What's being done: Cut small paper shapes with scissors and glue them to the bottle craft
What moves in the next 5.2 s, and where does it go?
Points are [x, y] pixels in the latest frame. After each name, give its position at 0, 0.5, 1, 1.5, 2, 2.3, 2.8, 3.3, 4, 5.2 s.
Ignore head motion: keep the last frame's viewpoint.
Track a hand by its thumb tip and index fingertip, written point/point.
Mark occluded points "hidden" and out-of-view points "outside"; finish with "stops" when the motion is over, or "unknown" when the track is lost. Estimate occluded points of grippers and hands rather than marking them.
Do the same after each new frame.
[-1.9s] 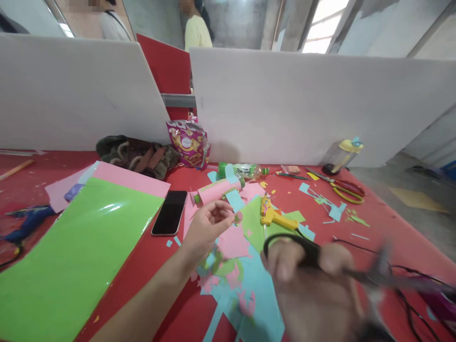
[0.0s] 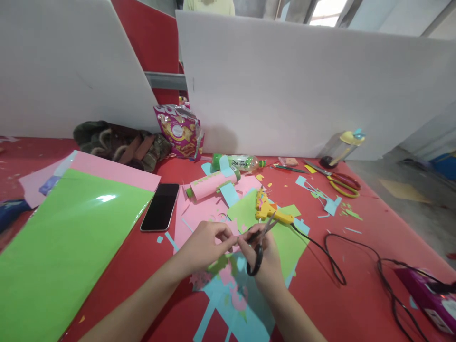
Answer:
black-handled scissors: [259, 242] [258, 241] [260, 241] [260, 240] [262, 239] [262, 240] [259, 241] [246, 243] [227, 248] [230, 247]
small green paper piece: [237, 239] [236, 239] [239, 236] [239, 235] [239, 235] [239, 235] [238, 237] [227, 227] [216, 212] [225, 219]
left hand: [237, 237]/[234, 248] [236, 235]/[234, 246] [239, 238]/[236, 248] [239, 235]/[232, 247] [239, 236]/[232, 247] [238, 233]/[234, 244] [235, 238]/[233, 250] [227, 223]/[222, 237] [214, 207]/[209, 224] [222, 217]/[220, 230]
right hand: [240, 238]/[250, 234] [238, 240]/[249, 235] [241, 237]/[252, 235] [241, 236]/[253, 234] [242, 236]/[254, 233] [242, 236]/[253, 232] [238, 238]/[251, 235] [229, 243]/[245, 232] [225, 255]/[225, 243] [234, 254]/[229, 242]

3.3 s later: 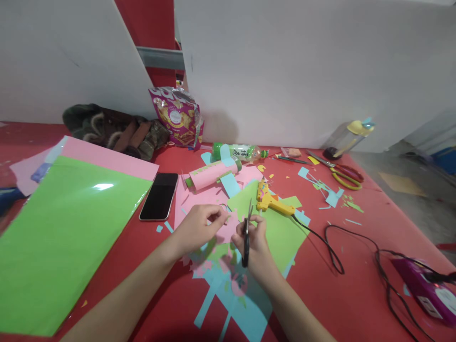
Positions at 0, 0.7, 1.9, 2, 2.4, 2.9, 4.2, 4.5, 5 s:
black-handled scissors: [247, 234] [228, 239] [231, 238] stops
small green paper piece: [229, 218] [217, 203] [226, 210] stops
left hand: [228, 214]/[223, 228] [215, 198]/[209, 215] [223, 208]/[221, 221] [223, 208]/[221, 221] [223, 209]/[220, 223] [224, 208]/[221, 223] [225, 210]/[223, 223] stops
right hand: [230, 234]/[247, 223] [227, 247]/[226, 233] [236, 246]/[230, 233] [236, 246]/[230, 233] [233, 245]/[230, 233] [233, 246]/[230, 234] [235, 246]/[231, 234] stops

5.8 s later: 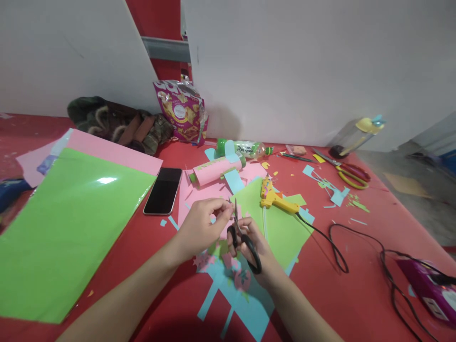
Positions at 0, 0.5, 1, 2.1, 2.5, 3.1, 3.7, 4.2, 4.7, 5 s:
left hand: [232, 208]/[227, 221] [232, 209]/[228, 223] [234, 209]/[226, 224] [233, 210]/[228, 226] [233, 211]/[227, 227] [236, 211]/[228, 230] [237, 211]/[229, 231] stops

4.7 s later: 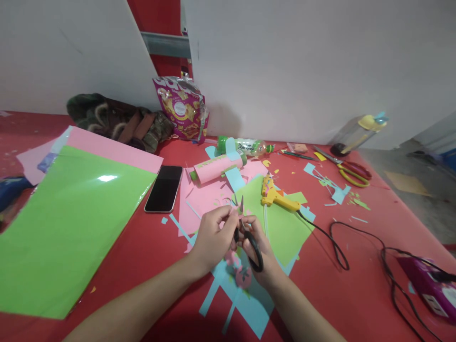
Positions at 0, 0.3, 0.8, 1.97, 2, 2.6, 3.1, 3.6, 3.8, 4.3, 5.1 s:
black-handled scissors: [242, 231] [242, 231] [243, 231] [243, 230] [243, 229] [256, 225] [254, 228] [259, 226] [260, 225] [242, 234] [239, 238]
small green paper piece: [239, 212] [239, 212] [239, 212] [238, 211] [238, 211] [241, 233] [239, 231] [242, 226] [242, 226] [228, 204] [231, 211]
left hand: [238, 210]/[232, 230] [238, 210]/[234, 230] [239, 211]/[233, 231] [236, 210]/[229, 228] [236, 209]/[229, 228] [235, 238]/[225, 245] [234, 228]/[225, 237] [241, 227]/[232, 239] [242, 227]/[233, 239] [228, 203]/[221, 215] [230, 207]/[219, 220]
right hand: [246, 241]/[240, 228] [243, 239]/[240, 228] [243, 238]/[240, 226] [241, 235]/[243, 225] [242, 234]/[243, 224] [240, 235]/[257, 221] [237, 235]/[255, 221] [242, 228]/[261, 218] [242, 229]/[262, 218] [237, 241]/[242, 228] [241, 249]/[237, 233]

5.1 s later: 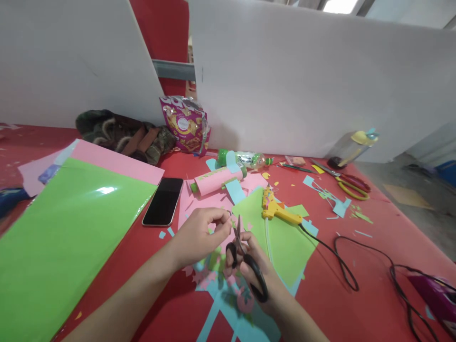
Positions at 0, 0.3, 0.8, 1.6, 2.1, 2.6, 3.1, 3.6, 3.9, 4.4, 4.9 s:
left hand: [230, 220]/[220, 234] [231, 221]/[220, 235] [229, 224]/[220, 235] [227, 224]/[217, 236] [228, 226]/[220, 238] [228, 225]/[219, 239] [229, 228]/[218, 243] [227, 229]/[214, 243] [225, 230]/[212, 242] [227, 233]/[213, 242] [229, 235]/[213, 242]
right hand: [243, 265]/[238, 248] [243, 266]/[238, 248] [241, 262]/[238, 247] [240, 266]/[238, 251] [242, 268]/[238, 250] [240, 270]/[238, 251] [240, 272]/[236, 251] stops

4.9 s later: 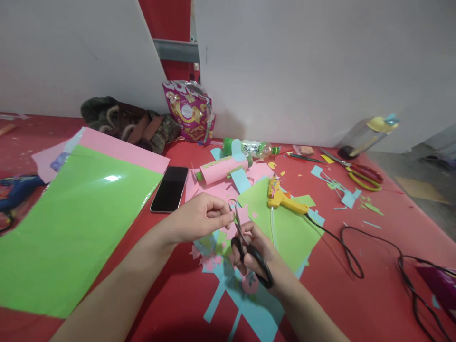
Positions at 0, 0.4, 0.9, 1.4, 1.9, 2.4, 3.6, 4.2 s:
small green paper piece: [235, 218] [240, 217] [240, 219] [239, 222] [243, 220] stops
left hand: [236, 221]/[220, 227] [241, 215]/[234, 229] [241, 218]/[232, 233] [238, 221]/[226, 233] [239, 219]/[237, 230] [242, 220]/[237, 234] [241, 222]/[233, 237] [240, 220]/[230, 235]
right hand: [247, 258]/[242, 238] [249, 252]/[244, 236] [253, 257]/[243, 237] [250, 257]/[243, 237] [253, 251]/[247, 235] [254, 252]/[246, 236] [260, 255]/[246, 237] [255, 251]/[245, 238]

